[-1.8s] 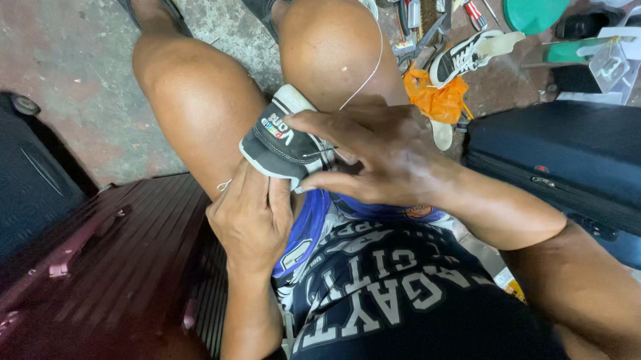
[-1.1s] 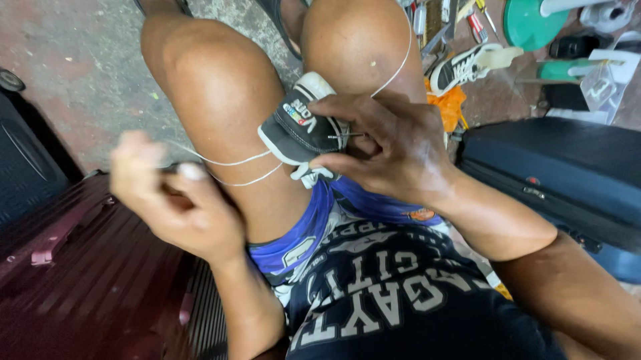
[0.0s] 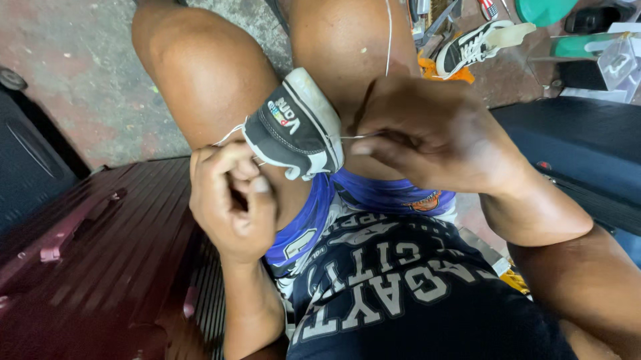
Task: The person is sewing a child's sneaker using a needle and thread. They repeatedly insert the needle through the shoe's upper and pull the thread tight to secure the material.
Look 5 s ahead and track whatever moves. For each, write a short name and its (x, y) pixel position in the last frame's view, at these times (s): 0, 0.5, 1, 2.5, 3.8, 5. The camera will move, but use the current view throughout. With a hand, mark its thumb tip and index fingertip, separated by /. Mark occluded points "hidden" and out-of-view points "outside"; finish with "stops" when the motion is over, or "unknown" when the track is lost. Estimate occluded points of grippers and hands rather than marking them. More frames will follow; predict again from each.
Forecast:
black and white child's sneaker: (294, 128) (277, 118) (295, 132) (282, 102) (292, 91) (320, 93)
sewing awl needle: (373, 135) hidden hidden (338, 113) (337, 101) (373, 92)
white thread: (230, 133) (245, 137) (222, 152) (205, 182) (218, 168) (268, 102)
left hand: (259, 169)/(253, 165) (290, 157)/(269, 184) (185, 188)/(172, 177) (292, 119)/(297, 102) (312, 117)/(305, 123) (282, 143)/(295, 137)
right hand: (359, 153)/(368, 140) (279, 156)/(304, 148) (350, 104)/(355, 123) (359, 127)/(337, 101) (341, 154)/(353, 114) (383, 104)/(387, 90)

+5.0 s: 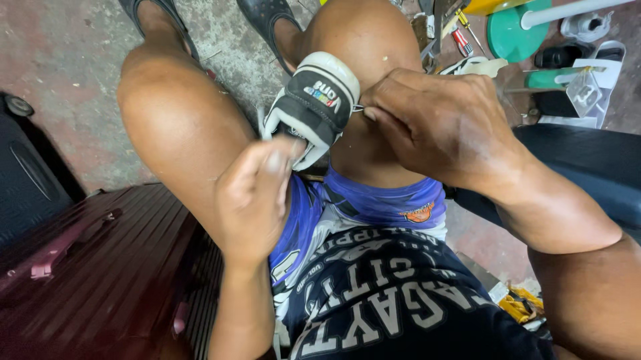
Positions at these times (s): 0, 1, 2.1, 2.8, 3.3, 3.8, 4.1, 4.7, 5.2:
black and white child's sneaker: (312, 108) (305, 111) (290, 111) (290, 111) (300, 114) (302, 120) (309, 114) (309, 114) (362, 103)
sewing awl needle: (363, 107) hidden (387, 136) (353, 142) (326, 173) (353, 160) (366, 155) (370, 124) (418, 114)
white thread: (262, 118) hidden (354, 128) (322, 148) (323, 168) (336, 137) (341, 149) (350, 121) (405, 115)
left hand: (276, 157)/(289, 151) (317, 135)/(319, 135) (327, 164)/(319, 151) (310, 184)/(304, 154) (355, 168)/(322, 112) (366, 173)/(303, 102) (368, 166)/(298, 86) (295, 148)/(290, 123) (360, 131)/(349, 129)
right hand: (372, 118)/(376, 105) (379, 146)/(371, 122) (380, 146)/(403, 129) (361, 147)/(365, 133) (341, 175)/(346, 160) (545, 18)/(539, 18) (393, 146)/(370, 113) (353, 156)/(343, 86) (366, 157)/(389, 75)

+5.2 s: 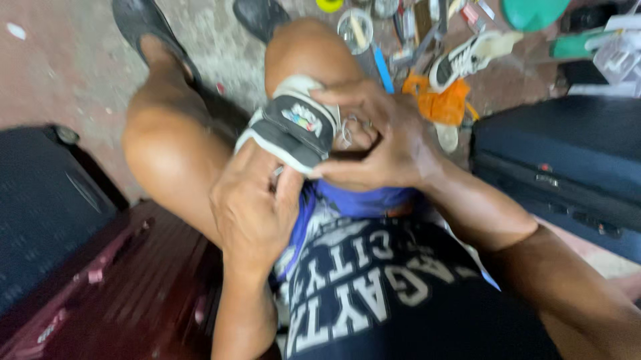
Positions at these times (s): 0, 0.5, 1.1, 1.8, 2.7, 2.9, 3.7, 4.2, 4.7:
black and white child's sneaker: (292, 125) (301, 127) (330, 118) (280, 128) (250, 184) (241, 186) (273, 152) (280, 141) (275, 129)
sewing awl needle: (361, 124) (371, 113) (407, 102) (366, 128) (322, 137) (343, 139) (412, 145) hidden hidden
white thread: (346, 128) (193, 168) (230, 115) (334, 126) (267, 187) (248, 195) (359, 158) (345, 155) (327, 142)
left hand: (301, 150)/(288, 149) (80, 189)/(104, 237) (121, 172)/(131, 182) (286, 144)/(273, 130) (267, 156)/(254, 138) (264, 157)/(253, 139) (279, 171)/(274, 158) (281, 161)/(271, 149) (280, 150)/(274, 128)
right hand: (319, 169)/(322, 92) (337, 153)/(343, 89) (364, 137)/(389, 67) (344, 175)/(343, 65) (310, 152)/(271, 113) (292, 171)/(282, 150) (420, 167)/(408, 154) (435, 120)/(423, 144) (365, 138)/(361, 156)

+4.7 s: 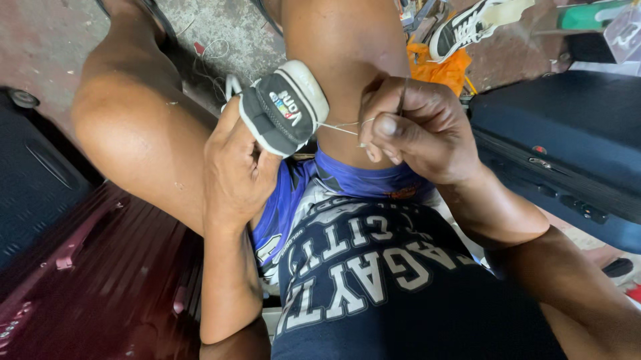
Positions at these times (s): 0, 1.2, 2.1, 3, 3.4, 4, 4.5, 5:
black and white child's sneaker: (280, 108) (243, 126) (247, 118) (246, 114) (248, 108) (231, 116) (238, 129) (258, 120)
sewing awl needle: hidden (533, 69) (300, 127) (295, 120) (301, 114) hidden hidden (328, 109)
white thread: (343, 126) (405, 88) (325, 98) (325, 98) (325, 98) (325, 98) hidden hidden
left hand: (284, 132)/(278, 107) (249, 140)/(248, 110) (259, 139)/(255, 110) (260, 133)/(262, 115) (272, 136)/(266, 118) (274, 139)/(264, 126) (223, 157)/(230, 152) (273, 140)/(257, 124)
right hand: (384, 123)/(375, 143) (546, 12)/(525, 46) (329, 136)/(304, 118) (330, 131)/(305, 116) (331, 129)/(307, 105) (303, 159)/(319, 125) (309, 117)/(322, 111) (334, 109)/(337, 104)

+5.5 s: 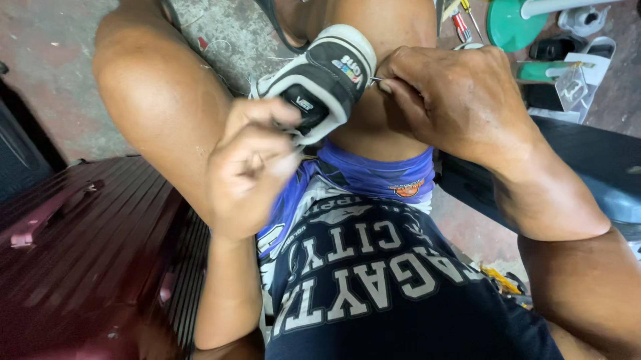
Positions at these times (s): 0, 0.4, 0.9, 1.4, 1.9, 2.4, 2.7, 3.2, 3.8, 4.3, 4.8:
black and white child's sneaker: (319, 85) (308, 87) (290, 89) (285, 89) (285, 93) (290, 92) (285, 85) (285, 85) (287, 84) (287, 86) (299, 87)
sewing awl needle: (381, 80) (362, 98) (340, 96) (339, 99) (338, 102) (374, 101) (372, 129) (336, 154) (413, 140) hidden hidden
white thread: hidden hidden hidden hidden hidden (355, 102) (341, 119) (343, 107) (356, 135) (349, 114) (347, 114)
left hand: (296, 142)/(296, 140) (303, 99)/(322, 91) (321, 106)/(319, 93) (298, 109)/(301, 109) (312, 93)/(321, 93) (300, 100)/(314, 93) (244, 133)/(238, 110) (311, 125)/(312, 122) (334, 143)/(324, 90) (356, 154)/(309, 76) (358, 151)/(305, 70)
right hand: (391, 88)/(400, 82) (377, 111)/(376, 97) (364, 107)/(351, 96) (334, 109)/(349, 101) (332, 109)/(381, 114) (378, 110)/(415, 114) (367, 139)/(410, 134) (336, 182)/(359, 147) (367, 168)/(380, 156) (471, 63)/(461, 57) (396, 128)/(393, 112)

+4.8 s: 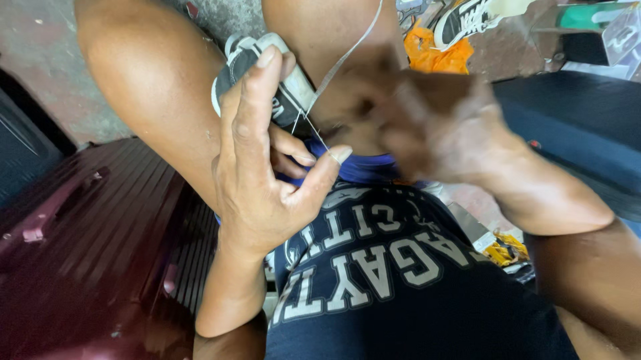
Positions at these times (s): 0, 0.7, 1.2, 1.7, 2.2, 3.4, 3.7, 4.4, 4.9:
black and white child's sneaker: (262, 85) (311, 82) (315, 77) (313, 78) (311, 86) (313, 77) (298, 89) (269, 90) (268, 86)
sewing awl needle: hidden (407, 94) (412, 81) (412, 82) (410, 93) (409, 80) (378, 102) (353, 97) (340, 101)
white thread: (312, 118) (403, 101) (407, 79) (402, 86) (397, 98) (395, 77) (372, 20) (334, 71) (368, 30)
left hand: (342, 148)/(264, 67) (308, 124)/(306, 107) (296, 121)/(285, 142) (330, 118)/(326, 99) (323, 124)/(322, 109) (296, 140)/(283, 128) (303, 111)/(298, 102) (292, 102)/(288, 92) (286, 102)/(274, 87)
right hand: (389, 116)/(384, 98) (334, 138)/(361, 18) (353, 120)/(379, 35) (358, 121)/(389, 39) (358, 123)/(386, 48) (354, 117)/(382, 31) (323, 134)/(342, 48) (323, 141)/(334, 30) (336, 108)/(356, 103)

